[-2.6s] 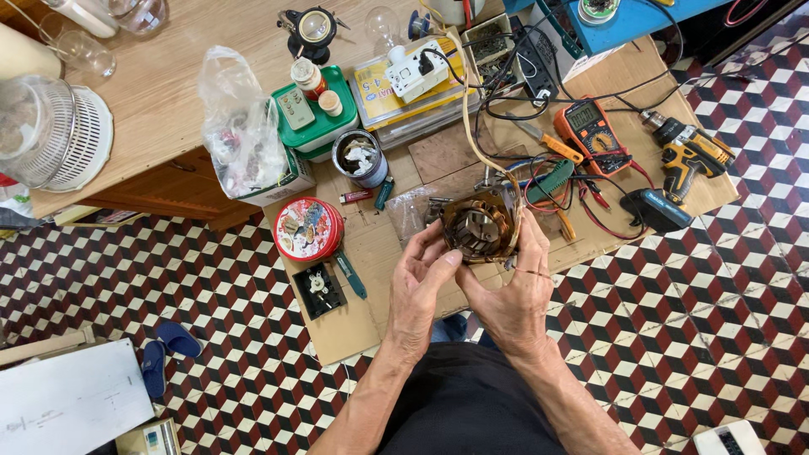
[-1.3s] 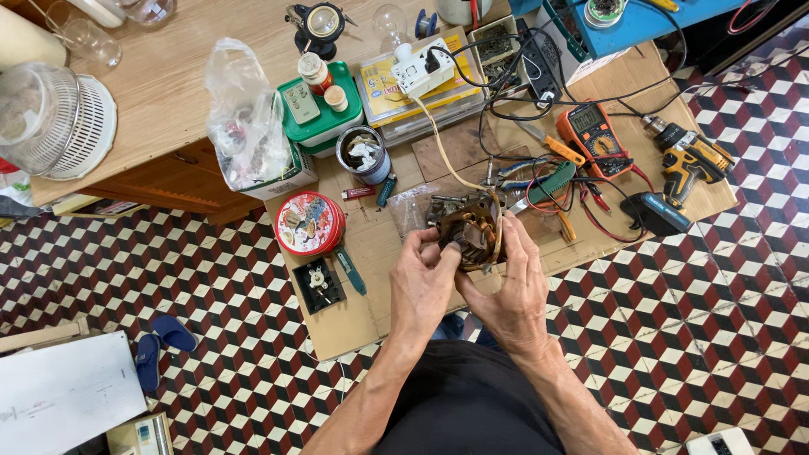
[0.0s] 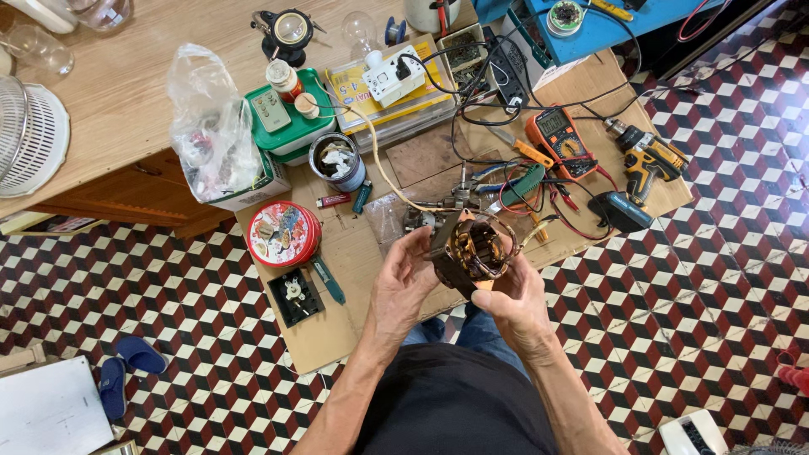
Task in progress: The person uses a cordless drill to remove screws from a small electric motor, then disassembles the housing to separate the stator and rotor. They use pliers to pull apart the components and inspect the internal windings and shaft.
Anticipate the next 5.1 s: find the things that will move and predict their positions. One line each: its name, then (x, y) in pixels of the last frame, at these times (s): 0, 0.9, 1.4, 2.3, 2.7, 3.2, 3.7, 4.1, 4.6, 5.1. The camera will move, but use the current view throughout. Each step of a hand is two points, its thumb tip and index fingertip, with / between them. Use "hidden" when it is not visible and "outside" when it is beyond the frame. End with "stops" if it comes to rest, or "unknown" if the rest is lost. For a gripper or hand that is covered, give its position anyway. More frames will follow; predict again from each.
motor stator with copper windings and cream lead: (470, 250) (455, 255) (463, 233) (460, 230) (455, 229) (451, 228) (448, 227) (423, 232) (393, 248) (409, 256)
left hand: (442, 269)/(431, 233) (460, 249)/(466, 242) (443, 247)/(448, 232) (459, 242)/(443, 218) (455, 244)/(433, 216) (451, 242)/(433, 219) (452, 241)/(427, 219) (419, 247)/(410, 238) (375, 254)/(391, 250) (385, 255)/(406, 254)
right hand: (478, 297)/(478, 231) (468, 292)/(466, 237) (448, 273)/(481, 223) (531, 236)/(526, 227) (506, 236)/(502, 228) (503, 233)/(503, 235) (516, 223)/(513, 220) (581, 206)/(578, 202) (466, 234)/(460, 222) (429, 230)/(420, 215)

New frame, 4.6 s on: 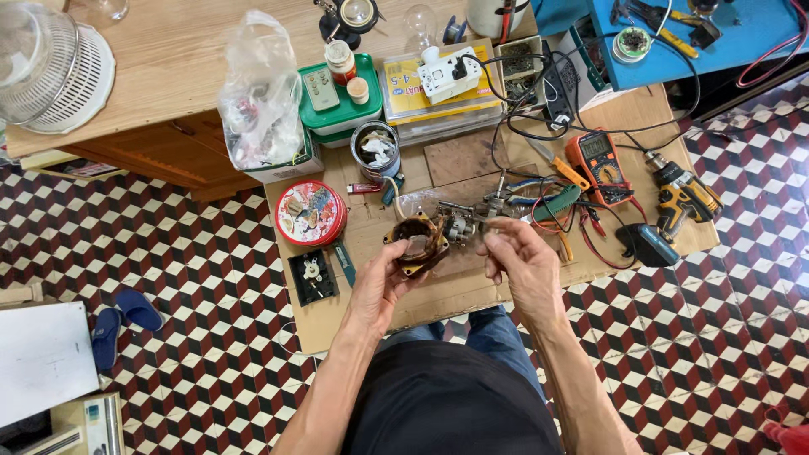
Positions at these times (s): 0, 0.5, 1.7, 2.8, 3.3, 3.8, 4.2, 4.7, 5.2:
motor stator with copper windings and cream lead: (416, 244) (433, 253) (418, 258) (423, 274) stops
green-handled utility knife: (554, 205) (554, 205) (554, 205) (554, 205) (554, 205) (554, 205) (538, 237) (542, 240) (595, 237)
left hand: (398, 247)/(412, 246) (410, 249)/(428, 251) (411, 265)/(409, 260) (450, 306)/(419, 313) (513, 229)/(520, 232) (425, 295)/(407, 285) (455, 298)/(435, 285) (455, 282)/(447, 279) (447, 280)/(439, 275)
right hand: (494, 240)/(488, 228) (460, 229)/(452, 214) (570, 239)/(574, 225) (528, 102)/(527, 100) (612, 150)/(610, 117) (560, 245)/(548, 233) (554, 235)/(542, 223) (566, 231)/(549, 218) (617, 247)/(612, 233)

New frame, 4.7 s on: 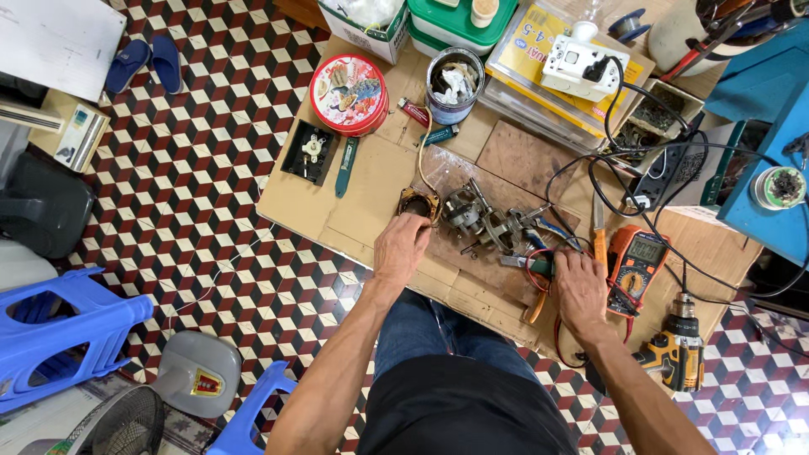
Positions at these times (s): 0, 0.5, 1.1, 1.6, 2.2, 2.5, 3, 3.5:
green-handled utility knife: (533, 263) (579, 299) (577, 323) (453, 250) (456, 258) (458, 248) (425, 240) (426, 239)
right hand: (562, 274)/(559, 252) (585, 322)/(595, 309) (582, 336)/(588, 336) (438, 234)/(445, 238) (443, 239)/(435, 250) (460, 243)/(450, 241) (423, 249)/(445, 238) (421, 245)/(441, 234)

